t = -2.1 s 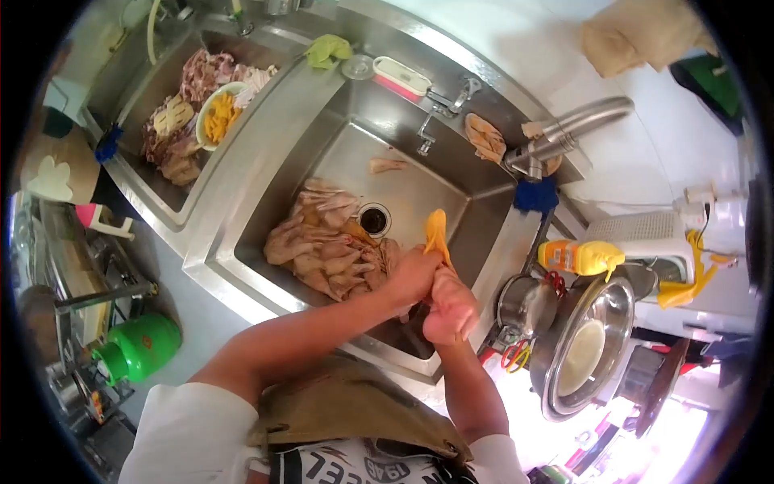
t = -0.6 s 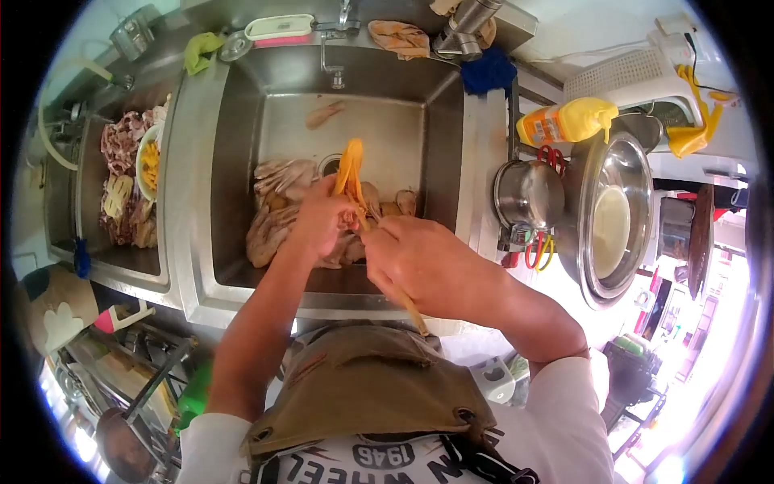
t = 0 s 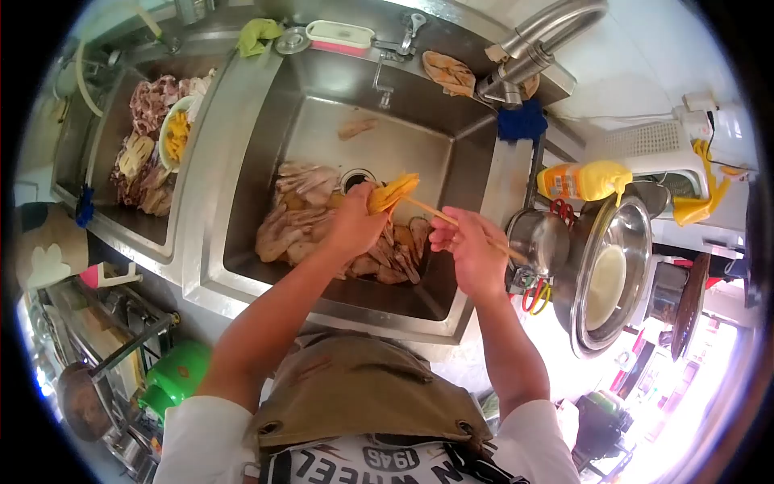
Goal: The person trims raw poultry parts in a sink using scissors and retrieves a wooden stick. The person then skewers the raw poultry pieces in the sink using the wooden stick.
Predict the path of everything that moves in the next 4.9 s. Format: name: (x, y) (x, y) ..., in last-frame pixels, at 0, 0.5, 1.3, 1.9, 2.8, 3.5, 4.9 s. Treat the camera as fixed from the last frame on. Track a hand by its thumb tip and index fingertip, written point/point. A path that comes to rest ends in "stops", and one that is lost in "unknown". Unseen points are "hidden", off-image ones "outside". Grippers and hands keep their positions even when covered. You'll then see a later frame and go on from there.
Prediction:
wooden stick: (466, 227) (465, 264) (382, 193) (392, 189) (388, 222) (425, 185) (387, 361)
yellow poultry foot: (389, 195) (364, 176) (362, 190) (342, 204) (344, 230) (310, 210) (302, 207)
left hand: (384, 211)/(379, 199) (348, 195)/(347, 165) (345, 200)/(348, 177) (315, 205)/(319, 186) (311, 232)/(317, 218) (284, 216)/(283, 196) (319, 251)/(324, 231)
right hand: (462, 213)/(444, 210) (482, 277)/(473, 260) (374, 194)/(376, 186) (348, 195)/(342, 187) (359, 232)/(359, 229) (385, 164)/(382, 161) (383, 363)/(372, 355)

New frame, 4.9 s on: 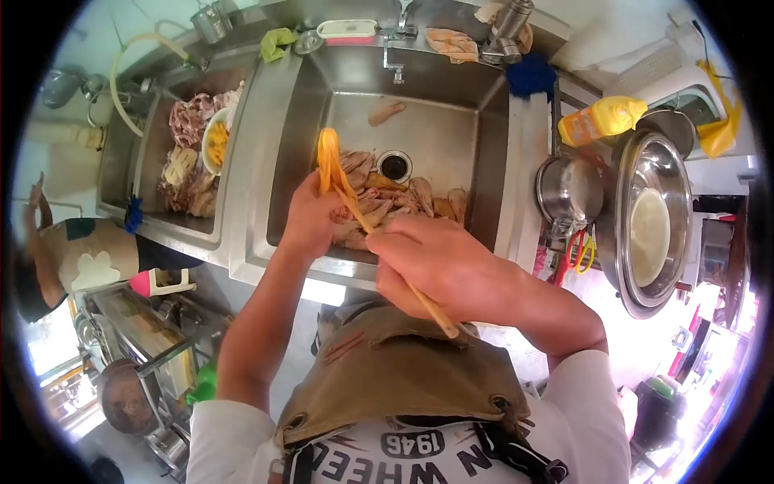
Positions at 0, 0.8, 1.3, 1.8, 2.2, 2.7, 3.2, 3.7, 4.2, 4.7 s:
wooden stick: (397, 264) (433, 241) (403, 239) (427, 197) (469, 152) (455, 187) (440, 182) (424, 175) (432, 218) (476, 252)
yellow poultry foot: (330, 167) (345, 157) (364, 170) (356, 154) (360, 123) (349, 127) (359, 110) stops
pale pink poultry foot: hidden hidden hidden hidden hidden hidden (357, 169) (352, 155) (360, 185) (360, 167)
left hand: (342, 191)/(347, 176) (367, 208)/(366, 178) (365, 186)/(379, 178) (362, 168)/(361, 160) (363, 126)/(358, 121) (357, 141)/(352, 136) (368, 160)/(364, 159) (355, 159)/(355, 150) (359, 188)/(374, 172) (376, 211)/(381, 167)
right hand: (395, 270)/(378, 253) (431, 245)/(419, 232) (403, 245)/(386, 224) (429, 216)/(424, 194) (460, 137)/(456, 138) (453, 180)/(448, 183) (439, 176)/(437, 181) (425, 168)/(417, 173) (444, 230)/(432, 219) (460, 243)/(455, 249)

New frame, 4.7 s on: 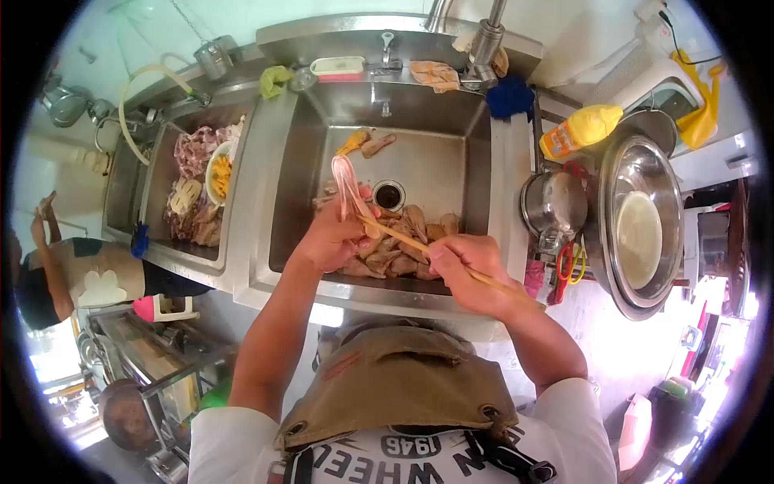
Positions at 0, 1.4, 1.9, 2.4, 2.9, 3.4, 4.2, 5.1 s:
wooden stick: (450, 263) (444, 201) (411, 263) (412, 270) (408, 267) (412, 271) (441, 199) (411, 237)
pale pink poultry foot: (348, 194) (381, 201) (370, 202) (372, 208) (369, 205) (364, 200) (384, 206) (402, 215)
left hand: (364, 233)/(367, 194) (379, 226)/(377, 211) (375, 226)/(384, 205) (372, 237)/(380, 219) (370, 242)/(382, 224) (367, 230)/(375, 212) (383, 237)/(379, 211) (392, 223)/(393, 218)
right hand: (434, 255)/(432, 261) (434, 181)/(425, 207) (398, 254)/(409, 257) (397, 258)/(408, 261) (395, 255)/(403, 258) (400, 263)/(412, 266) (400, 225)/(405, 221) (400, 228)/(407, 229)

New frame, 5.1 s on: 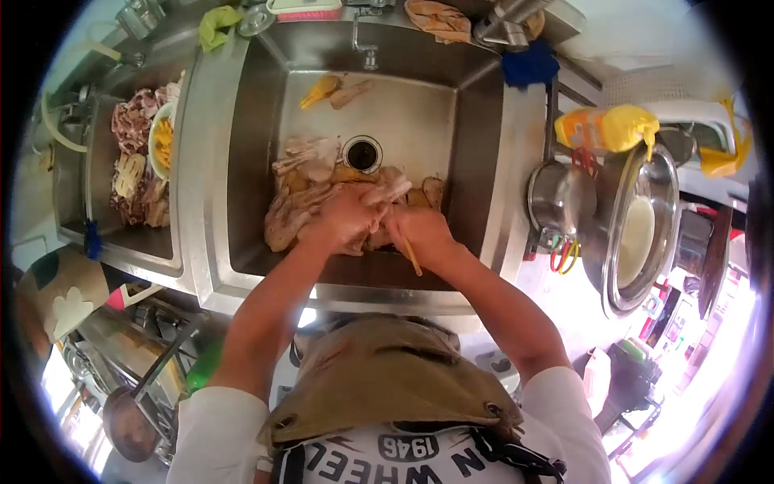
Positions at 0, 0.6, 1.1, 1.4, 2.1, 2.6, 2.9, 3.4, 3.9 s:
wooden stick: (403, 240) (416, 184) (409, 193) (420, 272) (411, 309) (467, 229) (439, 244) (433, 320) (414, 245)
pale pink poultry foot: (385, 192) (401, 101) stops
pale pink poultry foot: hidden hidden (314, 142) (332, 162) (361, 207) (371, 198) (363, 201) (346, 188) (369, 197)
left hand: (374, 204)/(374, 196) (355, 143)/(346, 126) (317, 149)/(316, 133) (343, 200)/(344, 162) (382, 251)/(382, 226) (378, 244)/(367, 205) (361, 236)/(352, 228) (351, 235)/(365, 209) (365, 236)/(375, 223)
right hand: (389, 228)/(397, 227) (419, 178)/(411, 192) (403, 182)/(393, 201) (402, 254)/(403, 257) (394, 298)/(411, 295) (450, 212)/(431, 225) (425, 234)/(413, 252) (417, 309)/(426, 311) (418, 260)/(420, 258)

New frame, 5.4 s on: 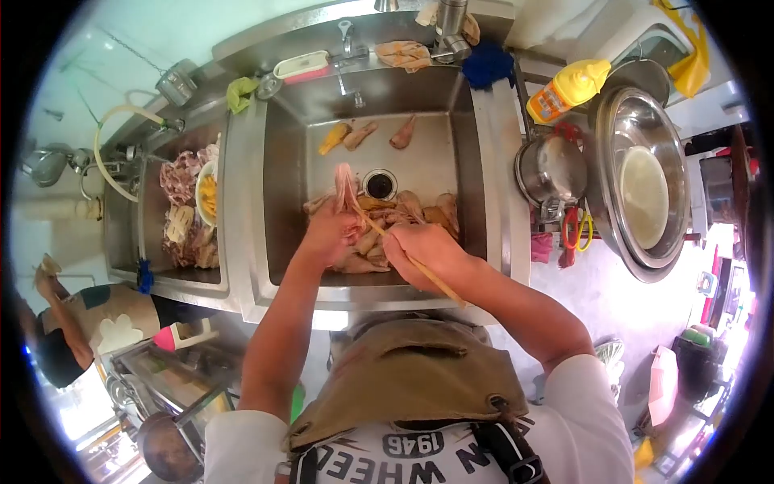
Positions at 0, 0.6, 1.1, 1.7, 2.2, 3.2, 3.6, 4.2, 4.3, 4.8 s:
wooden stick: (406, 257) (395, 267) (379, 215) (394, 241) (394, 225) (396, 197) (422, 227) (450, 272) (450, 270) (432, 239)
pale pink poultry foot: (346, 194) (344, 194) (364, 195) (383, 201) (370, 190) (385, 127) stops
pale pink poultry foot: hidden hidden hidden hidden hidden (332, 182) (342, 192) (355, 181) (356, 181) (367, 188)
left hand: (356, 217)/(358, 203) (355, 213)/(357, 201) (373, 217)/(375, 209) (376, 226)/(372, 199) (373, 205)/(369, 191) (340, 192)/(338, 187) (339, 196)/(351, 182) (380, 224)/(378, 196) (379, 223)/(378, 195) (381, 202)/(394, 202)
right hand: (390, 242)/(400, 248) (383, 260)/(394, 260) (383, 232)/(390, 231) (380, 229)/(393, 234) (380, 213)/(388, 217) (384, 190)/(382, 205) (411, 218)/(402, 231) (435, 262)/(446, 268) (434, 264)/(446, 268) (400, 220)/(413, 230)

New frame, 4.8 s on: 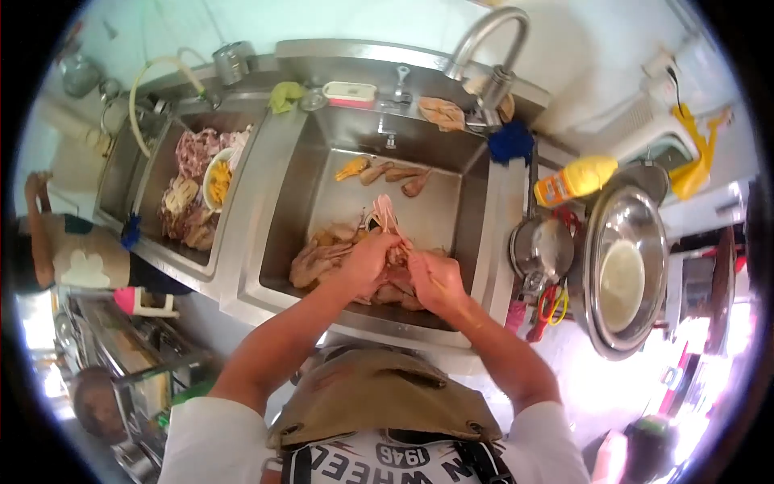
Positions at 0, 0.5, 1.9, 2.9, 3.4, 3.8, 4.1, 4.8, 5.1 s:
wooden stick: (433, 281) (414, 244) (414, 287) (409, 290) (438, 255) (392, 301) (390, 295) (433, 280) (445, 289)
pale pink poultry foot: (387, 223) (367, 209) (391, 233) (401, 245) (390, 235) (379, 234) (390, 245) (407, 242) (441, 177)
left hand: (396, 238)/(406, 242) (376, 238)/(372, 225) (376, 261)/(383, 251) (376, 257)/(371, 256) (369, 258)/(373, 251) (365, 261)/(373, 245) (369, 270)/(378, 252) (398, 252)/(400, 242) (409, 248)/(408, 241)
right hand: (411, 258)/(417, 270) (412, 237)/(406, 253) (402, 273)/(409, 280) (399, 274)/(405, 275) (412, 240)/(402, 259) (387, 290)/(397, 291) (382, 293)/(389, 299) (423, 267)/(419, 280) (441, 283)/(434, 294)

